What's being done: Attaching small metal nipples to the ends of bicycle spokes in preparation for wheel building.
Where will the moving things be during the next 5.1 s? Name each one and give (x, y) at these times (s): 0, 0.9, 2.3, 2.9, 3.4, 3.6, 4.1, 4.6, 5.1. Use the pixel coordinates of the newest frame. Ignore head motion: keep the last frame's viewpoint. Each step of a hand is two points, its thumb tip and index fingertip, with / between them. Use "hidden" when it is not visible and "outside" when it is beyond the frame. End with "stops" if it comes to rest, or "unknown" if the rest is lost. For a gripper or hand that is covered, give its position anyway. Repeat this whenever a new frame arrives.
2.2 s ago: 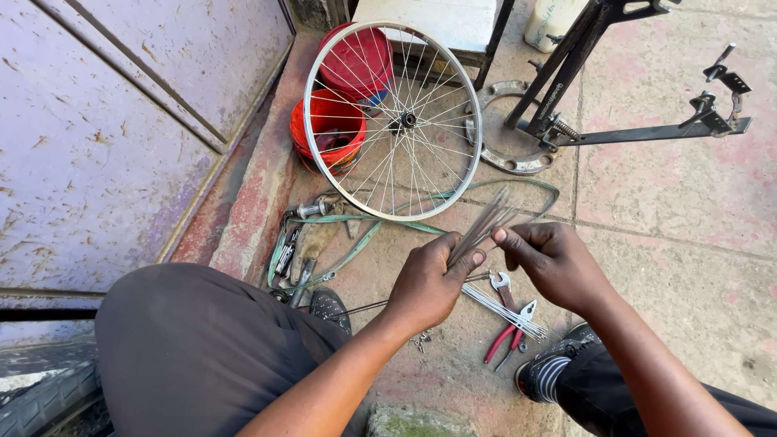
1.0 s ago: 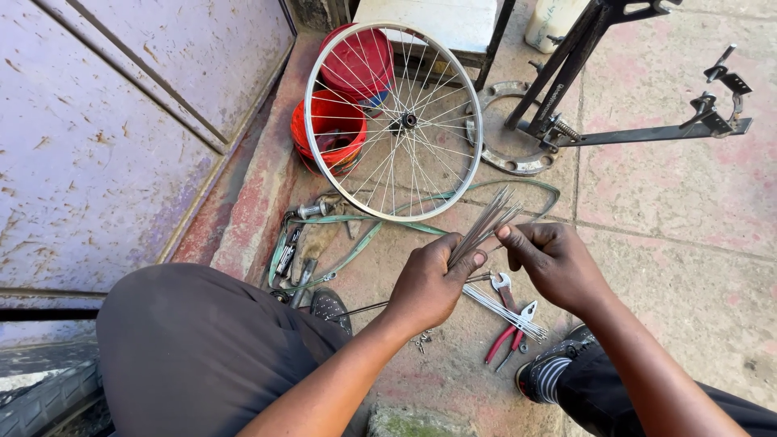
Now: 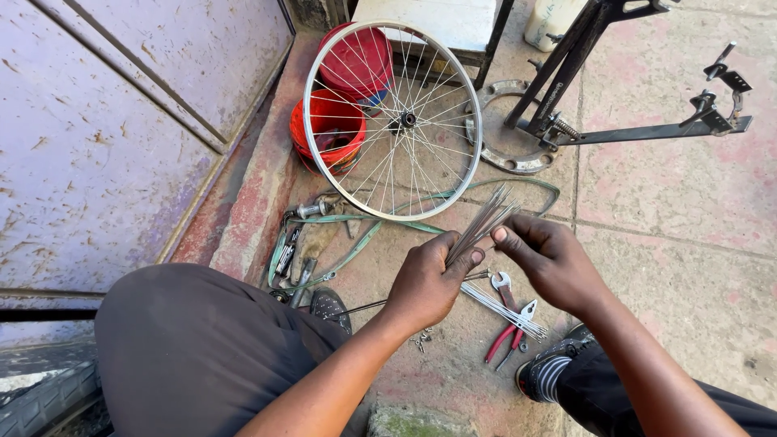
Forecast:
bundle of dark metal spokes: (469, 239) (468, 239) (470, 239) (471, 240) (462, 233) (456, 229) (453, 231) (456, 232) (461, 238)
left hand: (477, 250)/(468, 269) (477, 249)/(469, 269) (478, 245)/(475, 274) (484, 253)/(476, 280) (479, 246)/(480, 258) (467, 244)/(469, 258) stops
right hand: (490, 231)/(498, 263) (493, 232)/(501, 264) (517, 217)/(513, 223) (493, 247)/(491, 252) (501, 241)/(504, 251) (531, 240)/(514, 223) (522, 226)/(507, 229) (511, 234)/(497, 227) (507, 241)/(495, 237)

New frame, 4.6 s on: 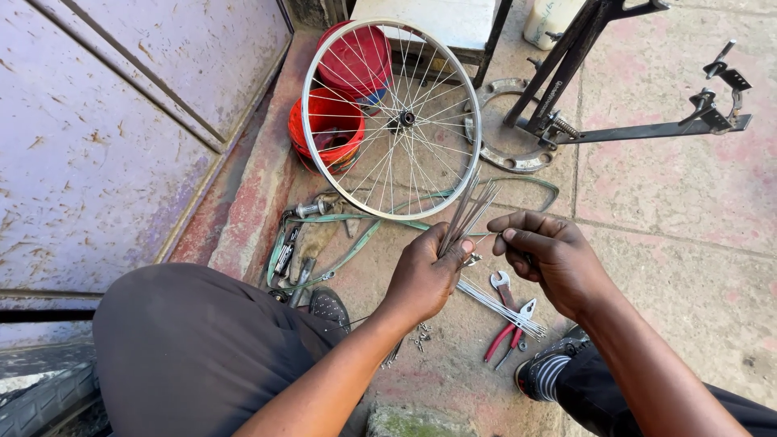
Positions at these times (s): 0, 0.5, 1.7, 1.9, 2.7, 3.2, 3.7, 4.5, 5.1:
bundle of dark metal spokes: (455, 231) (460, 236) (467, 237) stops
left hand: (465, 243)/(463, 263) (472, 243)/(466, 260) (475, 254)/(476, 265) stops
right hand: (510, 233)/(496, 225) (506, 239)/(494, 235) (499, 232)/(506, 265) (498, 234)/(506, 258) (501, 230)/(512, 270) (494, 243)/(505, 267) (499, 227)/(500, 262) (496, 232)/(504, 265) (490, 238)/(502, 266)

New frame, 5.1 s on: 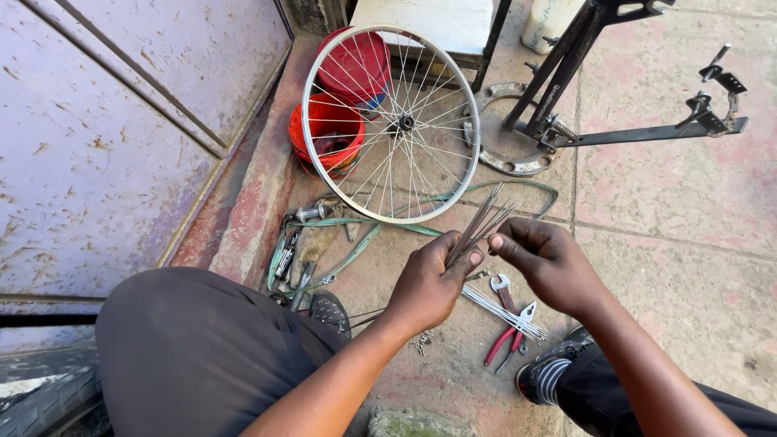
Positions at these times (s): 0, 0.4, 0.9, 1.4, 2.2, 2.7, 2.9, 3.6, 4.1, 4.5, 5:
bundle of dark metal spokes: (466, 242) (452, 236) (456, 237) (457, 236) (473, 249) (454, 235) (453, 236) (447, 234) (448, 233) (451, 235) (456, 238)
left hand: (476, 254)/(476, 268) (456, 249)/(459, 262) (462, 251)/(460, 264) (462, 243)/(461, 264) (479, 260)/(489, 281) (466, 243)/(471, 259) (466, 243)/(469, 259) (457, 242)/(462, 259) (458, 240)/(462, 259) (463, 243)/(465, 260) (466, 247)/(468, 265)
right hand: (488, 240)/(500, 268) (473, 255)/(488, 286) (492, 244)/(493, 274) (469, 250)/(485, 294) (523, 218)/(519, 228) (528, 227)/(519, 218) (524, 265)/(517, 236) (513, 244)/(501, 228) (517, 245)/(510, 227) (509, 245)/(503, 226) (518, 217)/(521, 224)

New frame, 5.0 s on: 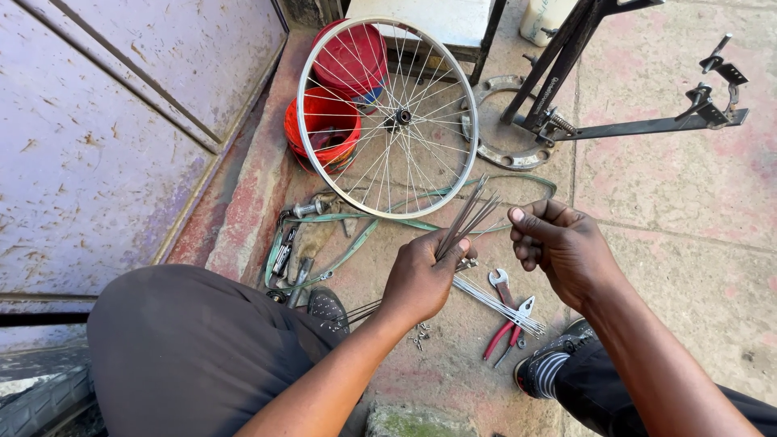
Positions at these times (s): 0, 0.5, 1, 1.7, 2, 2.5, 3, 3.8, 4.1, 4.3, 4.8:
right hand: (518, 212)/(521, 219) (514, 222)/(505, 216) (519, 223)/(509, 218) (519, 225)/(510, 221) (515, 228)/(509, 231) (511, 217)/(514, 240) (515, 210)/(516, 247) (511, 215)/(511, 234) (514, 205)/(511, 240) (507, 211)/(515, 249) (513, 213)/(512, 236)

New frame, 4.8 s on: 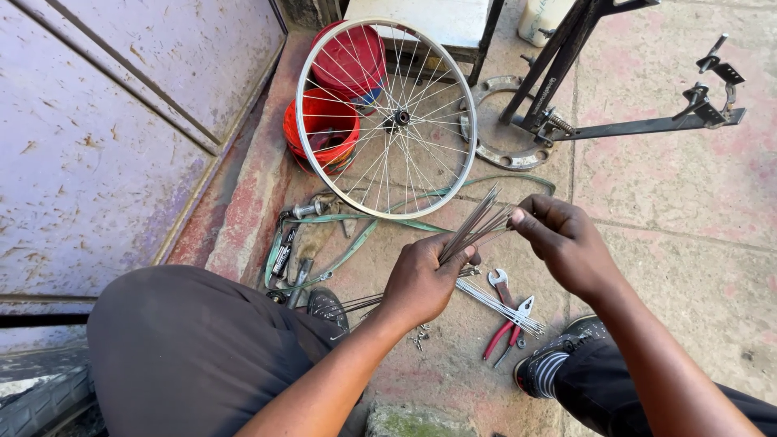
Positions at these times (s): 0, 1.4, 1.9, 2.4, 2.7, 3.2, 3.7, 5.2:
right hand: (512, 212)/(511, 236) (505, 217)/(514, 246) (514, 208)/(516, 252) (505, 216)/(507, 247) (506, 221)/(508, 240) (514, 208)/(512, 248) (499, 228)/(509, 252) (507, 217)/(507, 217)

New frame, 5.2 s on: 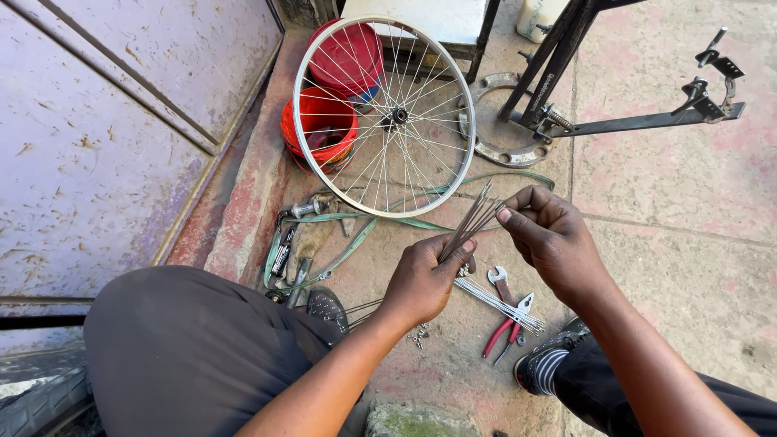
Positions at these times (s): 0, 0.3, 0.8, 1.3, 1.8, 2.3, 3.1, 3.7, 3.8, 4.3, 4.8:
bundle of dark metal spokes: (459, 237) (454, 232) (445, 230) (444, 231) (441, 230) (441, 230) (448, 232) (450, 234) (450, 234) (455, 238) (458, 239)
left hand: (471, 246)/(469, 269) (467, 240)/(470, 272) (458, 240)/(471, 255) (461, 238)/(467, 260) (457, 240)/(462, 264) (454, 241)/(465, 261) (460, 243)/(467, 264) (463, 245)/(468, 267) (461, 245)/(464, 266) (464, 248)/(470, 266) (468, 250)/(474, 269)
right hand: (503, 214)/(504, 214) (478, 239)/(478, 243) (507, 225)/(500, 214) (504, 222)/(498, 214) (499, 249)/(479, 233) (495, 223)/(490, 222) (491, 227)/(483, 221) (489, 226)/(485, 227) (487, 227)/(484, 233) (484, 216)/(489, 249) (480, 225)/(492, 263)

